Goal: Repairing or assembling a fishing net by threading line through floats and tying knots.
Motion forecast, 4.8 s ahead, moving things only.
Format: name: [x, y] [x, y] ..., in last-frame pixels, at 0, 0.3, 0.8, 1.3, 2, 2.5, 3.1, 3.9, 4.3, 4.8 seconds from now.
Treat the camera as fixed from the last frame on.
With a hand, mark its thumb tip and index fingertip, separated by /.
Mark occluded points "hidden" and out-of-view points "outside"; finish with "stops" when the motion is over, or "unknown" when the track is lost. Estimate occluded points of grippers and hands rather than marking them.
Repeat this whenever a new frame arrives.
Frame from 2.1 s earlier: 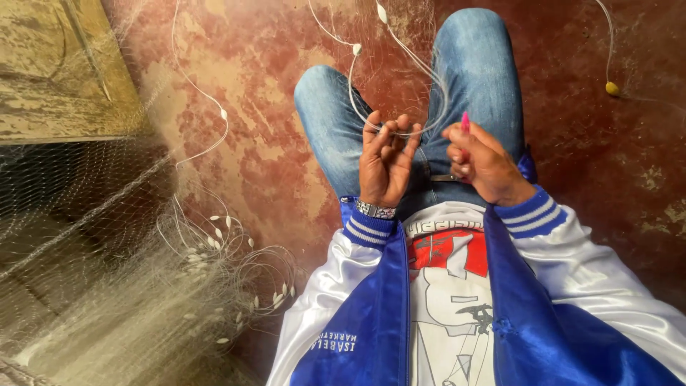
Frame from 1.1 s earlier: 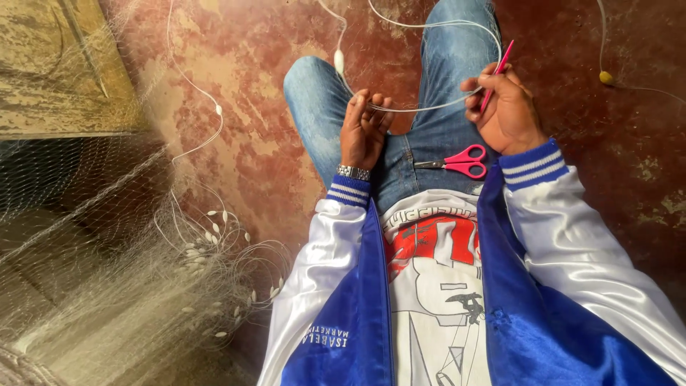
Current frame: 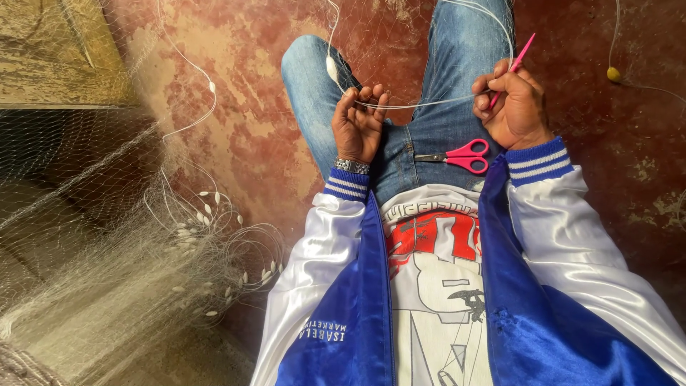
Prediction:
pink netting needle: [512, 71] [511, 71] [509, 72] [509, 71] [508, 71] [508, 70] [499, 72] [408, 121] [426, 104] [427, 97]
white float line with netting: [332, 69] [336, 69] [337, 68] [338, 67] [337, 66] [338, 66] [337, 64] [340, 63] [344, 61] [346, 60]
left hand: [352, 92]/[357, 93] [351, 91]/[356, 93] [353, 92]/[356, 93] [353, 92]/[355, 93] [354, 92]/[356, 93] [355, 91]/[355, 93] [365, 104]/[353, 96] stops
right hand: [491, 86]/[498, 75] [490, 84]/[496, 77] [490, 85]/[495, 78] [489, 85]/[495, 76] [488, 85]/[495, 76] [489, 84]/[494, 75] [478, 79]/[480, 69] [397, 129]/[393, 121] [401, 114]/[400, 116] [402, 103]/[400, 108]

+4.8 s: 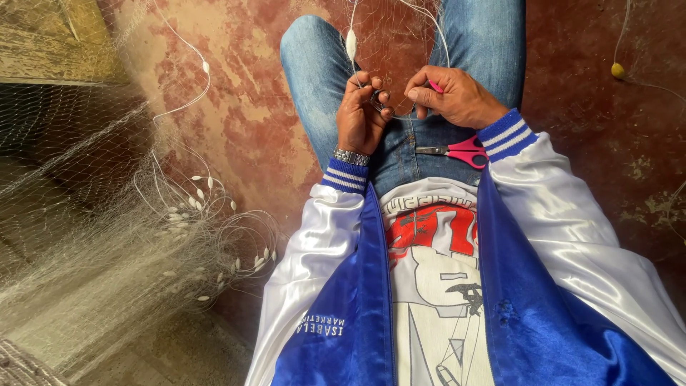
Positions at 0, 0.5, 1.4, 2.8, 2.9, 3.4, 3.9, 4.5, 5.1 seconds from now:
left hand: [372, 87]/[365, 78] [371, 85]/[362, 76] [364, 83]/[356, 77] [366, 87]/[358, 76] [366, 86]/[358, 76] [364, 85]/[358, 75] [365, 85]/[357, 76] [367, 80]/[370, 68] [358, 75]/[362, 73]

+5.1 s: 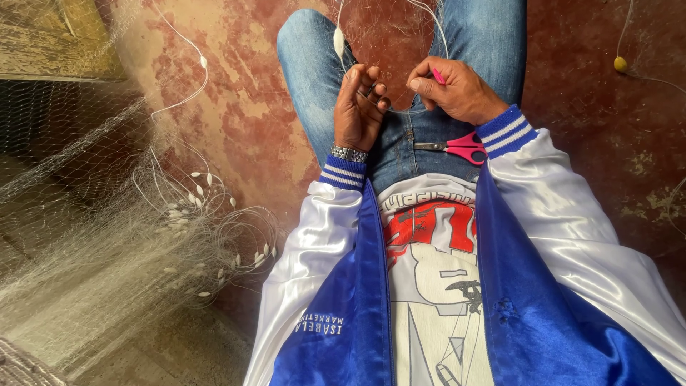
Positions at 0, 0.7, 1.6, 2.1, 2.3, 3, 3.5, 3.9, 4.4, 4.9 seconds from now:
pink netting needle: [438, 76] [438, 77] [436, 77] [437, 78] [437, 77] [438, 76] [461, 47] [472, 42] [434, 49] [445, 46]
white float line with netting: [339, 42] [339, 42] [340, 42] [340, 42] [341, 42] [339, 43] [344, 39] [349, 38] [366, 34] [363, 35]
left hand: [357, 71]/[361, 68] [356, 72]/[360, 70] [356, 73]/[360, 71] [357, 73]/[360, 72] [356, 73]/[359, 73] [356, 73]/[359, 72] [354, 72]/[358, 71] [367, 73]/[362, 71] [386, 86]/[374, 73] [384, 81]/[373, 75]
right hand: [411, 82]/[411, 88] [411, 82]/[411, 89] [410, 83]/[410, 89] [411, 83]/[410, 90] [411, 83]/[410, 90] [412, 82]/[410, 88] [452, 53]/[443, 40] [483, 32]/[454, 41] [436, 48]/[424, 72] [447, 48]/[437, 60]

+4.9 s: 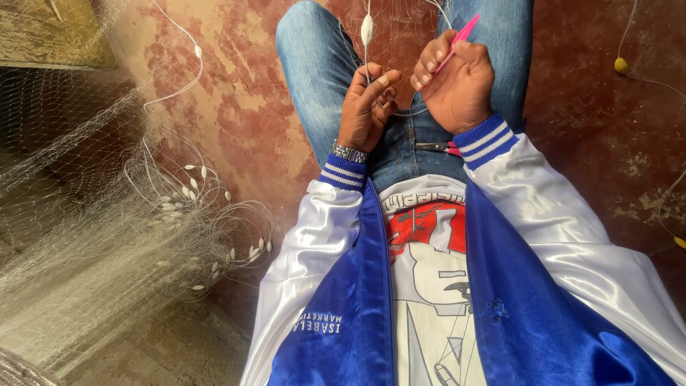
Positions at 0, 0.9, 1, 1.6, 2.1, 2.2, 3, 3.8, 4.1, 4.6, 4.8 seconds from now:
pink netting needle: [453, 45] [490, 115] [472, 147] [489, 174] [492, 173] [495, 171] [481, 161] [444, 134] [421, 159] [402, 177] [403, 209]
white float line with netting: [367, 30] [360, 61] [363, 73] [344, 104] [326, 107] [326, 106] [338, 105] [343, 107] [349, 106] [359, 105] [356, 107]
left hand: [388, 78]/[376, 72] [400, 135]/[379, 129] [402, 149]/[382, 142] [382, 160]/[364, 162] [380, 153]/[353, 162] [384, 152]/[354, 160] [390, 155]/[360, 158] [395, 158]/[365, 162] [399, 162]/[368, 163] [407, 166]/[375, 165] [407, 165]/[374, 164]
right hand: [455, 47]/[444, 60] [449, 109]/[441, 102] [435, 140]/[427, 119] [440, 151]/[441, 142] [443, 148]/[442, 141] [443, 148]/[442, 141] [434, 134]/[434, 129] [444, 142]/[439, 133] [416, 159]/[410, 143] [407, 184]/[394, 163] [398, 224]/[390, 231]

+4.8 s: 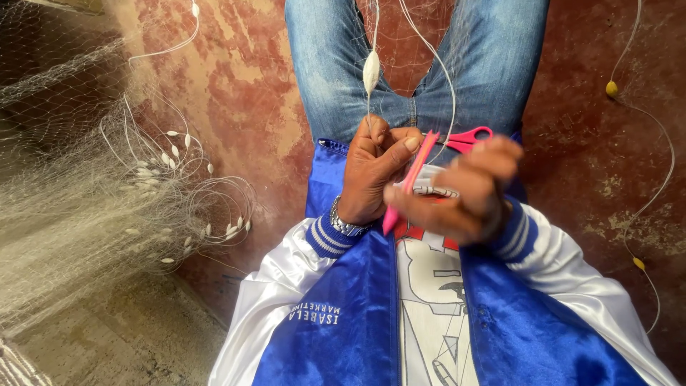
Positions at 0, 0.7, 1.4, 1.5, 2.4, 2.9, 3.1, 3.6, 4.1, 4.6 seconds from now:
pink netting needle: [411, 181] [452, 146] [533, 194] [486, 176] [438, 193] [460, 165] [459, 169] [447, 180] [440, 189] [458, 161]
white float line with netting: [371, 72] [368, 70] [387, 83] [384, 87] [393, 93] [386, 82] [396, 80] [391, 74] [391, 77] [376, 70]
left hand: [415, 141]/[380, 137] [411, 136]/[377, 137] [425, 156]/[389, 152] [424, 154]/[390, 151] [426, 161]/[396, 160] [395, 138]/[395, 130] [406, 149]/[424, 125] [412, 134]/[421, 132] [412, 133]/[419, 135] [389, 138]/[388, 115]
right hand: [403, 196]/[394, 203] [447, 155]/[440, 151] [516, 195]/[484, 208] [466, 176]/[463, 157] [433, 184]/[419, 184] [450, 167]/[441, 167] [447, 168]/[439, 168] [433, 176]/[427, 176] [430, 182]/[423, 186] [460, 169]/[459, 152]

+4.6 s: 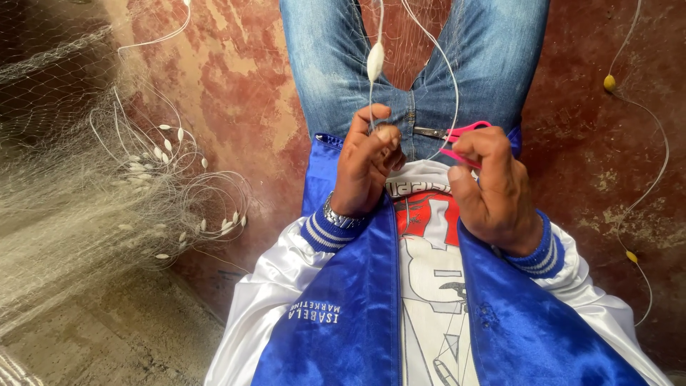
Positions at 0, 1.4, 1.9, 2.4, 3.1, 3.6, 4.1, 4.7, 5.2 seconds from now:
pink netting needle: [459, 158] [400, 252] [435, 130] [427, 144] [489, 168] [430, 179] [412, 190] stops
white float line with netting: [375, 62] [408, 68] [394, 68] [397, 68] [403, 65] [388, 65] [373, 64] [377, 64] [385, 64]
left hand: [388, 133]/[387, 110] [421, 161]/[409, 134] [399, 136]/[396, 141] [402, 139]/[403, 135] [397, 130]/[408, 126] [403, 132]/[409, 126] [390, 119]/[397, 118] [388, 119]/[394, 124] [389, 122]/[402, 116]
right hand: [461, 165]/[460, 148] [418, 249]/[395, 254] [459, 115]/[451, 116] [426, 154]/[428, 129] [484, 172]/[479, 158] [424, 180]/[421, 174] [408, 194]/[405, 186] [407, 196]/[401, 191] [412, 194]/[403, 190]

